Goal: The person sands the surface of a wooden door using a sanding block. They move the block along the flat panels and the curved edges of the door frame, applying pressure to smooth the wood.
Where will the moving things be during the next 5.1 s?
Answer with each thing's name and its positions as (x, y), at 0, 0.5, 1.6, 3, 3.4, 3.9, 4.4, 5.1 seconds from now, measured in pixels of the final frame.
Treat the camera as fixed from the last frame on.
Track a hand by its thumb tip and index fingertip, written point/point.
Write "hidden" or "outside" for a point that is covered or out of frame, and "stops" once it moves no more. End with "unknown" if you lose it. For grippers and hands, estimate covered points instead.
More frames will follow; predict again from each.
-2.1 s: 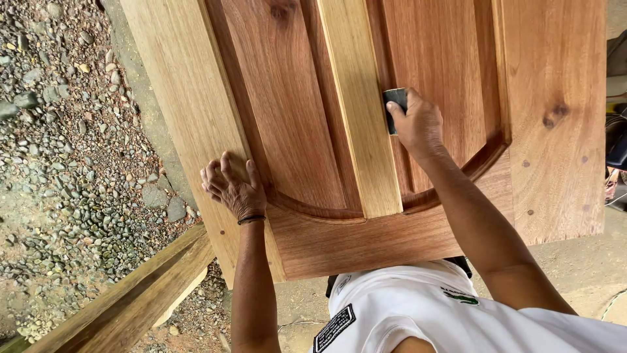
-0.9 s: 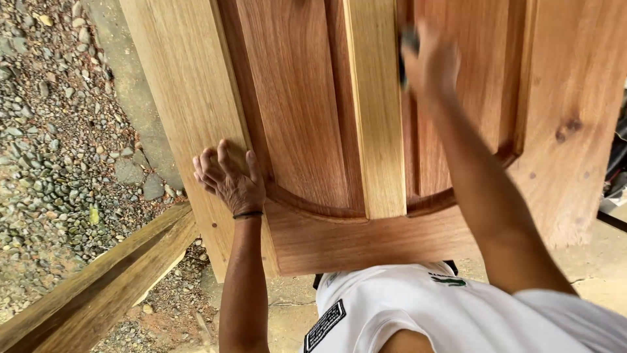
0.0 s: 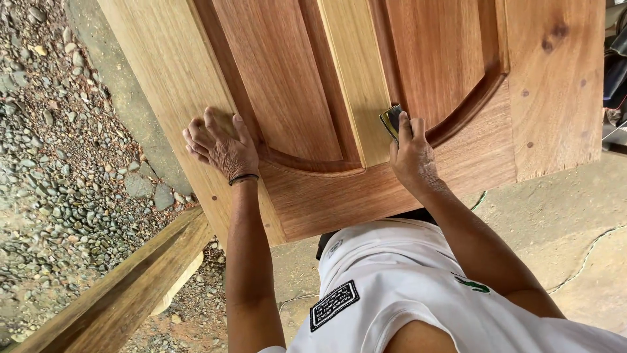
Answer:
dark sanding block: (393, 122) (391, 108) (397, 116) hidden (383, 85) (397, 96) (391, 55) (391, 62)
right hand: (395, 141)/(403, 111) (398, 133)/(400, 103) (404, 124)/(400, 102) outside (388, 103)/(383, 81) (389, 99)/(391, 102) (378, 59)/(386, 62) (383, 56)/(385, 65)

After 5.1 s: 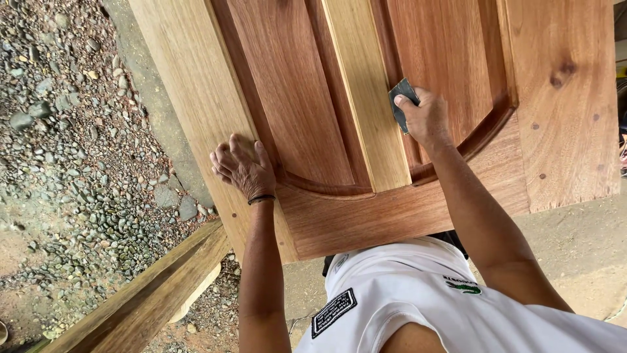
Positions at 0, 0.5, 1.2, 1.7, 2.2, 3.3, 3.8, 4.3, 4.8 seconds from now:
dark sanding block: (403, 102) (402, 103) (380, 3) hidden hidden (435, 187) (409, 199) (262, 244) (235, 236)
left hand: (260, 145)/(234, 139) (260, 145)/(233, 139) (260, 139)/(233, 131) (256, 136)/(230, 129) (260, 137)/(232, 129) (331, 207)/(317, 187) (257, 233)/(228, 220) (230, 245)/(234, 230) (228, 264)/(226, 254)
right hand: (396, 97)/(397, 104) (400, 103)/(404, 108) (375, 2)/(381, 9) unknown

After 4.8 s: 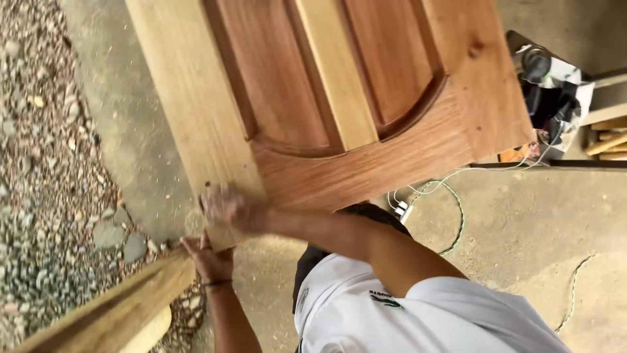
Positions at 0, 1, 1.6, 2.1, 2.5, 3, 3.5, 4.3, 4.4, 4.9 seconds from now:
dark sanding block: (208, 201) (310, 181) (362, 173) (447, 27) (483, 120) (447, 58) (447, 9) (454, 17) (480, 51) (458, 2)
left hand: (197, 235)/(194, 230) (234, 198)/(218, 186) (326, 192)/(304, 169) (387, 144)/(364, 119) (385, 118)/(359, 101) (382, 117)/(358, 102) (385, 115)/(362, 99) (386, 115)/(360, 101) (388, 114)/(363, 100) (389, 114)/(364, 97)
right hand: (230, 211)/(211, 210) (324, 188)/(316, 175) (372, 187)/(363, 172) (452, 43)/(447, 30) (495, 130)/(481, 116) (462, 62)/(447, 54) (458, 29)/(446, 15) (465, 37)/(451, 24) (485, 71)/(477, 49) (465, 20)/(456, 11)

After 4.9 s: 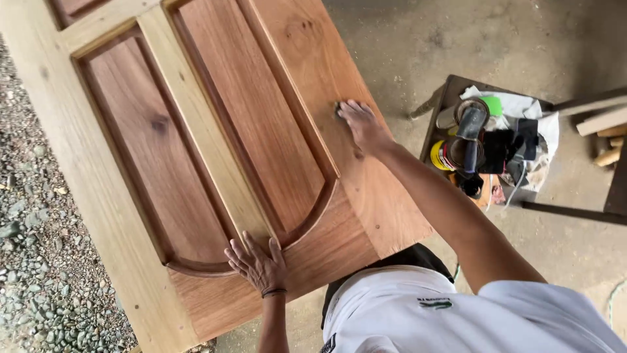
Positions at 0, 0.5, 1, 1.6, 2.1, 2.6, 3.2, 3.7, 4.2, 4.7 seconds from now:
dark sanding block: (342, 111) (386, 191) (413, 216) (416, 211) (410, 228) (397, 239) (370, 239) (342, 196) (345, 213) (356, 227)
left hand: (274, 242)/(244, 234) (274, 240)/(245, 232) (273, 240)/(245, 232) (272, 241)/(239, 235) (272, 245)/(238, 239) (266, 247)/(236, 241) (263, 251)/(234, 245) (260, 252)/(233, 246) (261, 249)/(233, 243) (265, 227)/(235, 221)
right hand: (352, 126)/(342, 118) (397, 202)/(384, 188) (417, 225)/(407, 213) (420, 215)/(410, 205) (416, 236)/(404, 221) (403, 247)/(392, 235) (375, 254)/(363, 242) (361, 212)/(339, 197) (358, 225)/(345, 214) (364, 236)/(353, 224)

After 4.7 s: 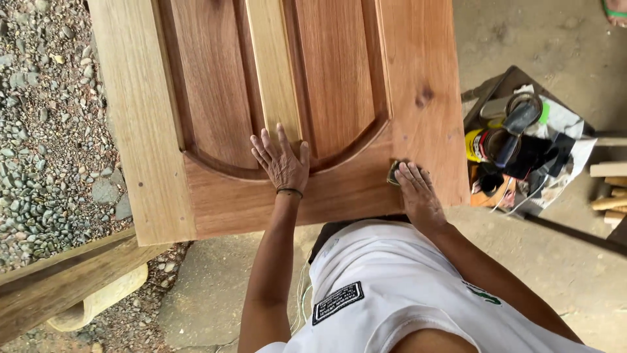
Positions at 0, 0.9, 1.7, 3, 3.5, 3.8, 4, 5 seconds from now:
dark sanding block: (398, 173) (388, 27) outside (440, 4) (451, 44) outside (439, 92) (383, 46)
left hand: (305, 144)/(278, 126) (298, 114)/(275, 98) (296, 116)/(274, 100) (301, 111)/(279, 95) (301, 113)/(279, 98) (299, 112)/(280, 97) (299, 114)/(277, 99) (296, 114)/(274, 100)
right hand: (402, 183)/(396, 168) (396, 42)/(389, 27) (399, 7)/outside (438, 24)/(431, 8) (450, 55)/(444, 39) outside (438, 102)/(432, 85) (391, 58)/(381, 44)

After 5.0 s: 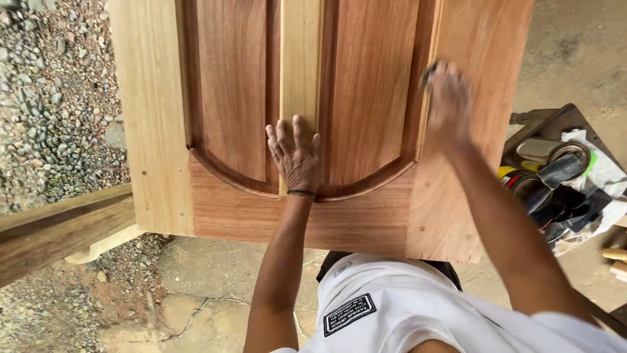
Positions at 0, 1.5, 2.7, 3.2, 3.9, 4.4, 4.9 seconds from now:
dark sanding block: (431, 77) (410, 62) outside (406, 33) outside (410, 105) (416, 60)
left hand: (317, 135)/(295, 117) (317, 92)/(296, 61) (318, 42)/(304, 13) (315, 53)/(298, 23) (317, 45)/(302, 13) (321, 48)/(305, 17) (322, 42)/(307, 13)
right hand: (437, 93)/(429, 74) (400, 94)/(403, 61) outside (404, 44)/(415, 16) (414, 8)/outside (398, 110)/(420, 99) (413, 59)/(421, 60)

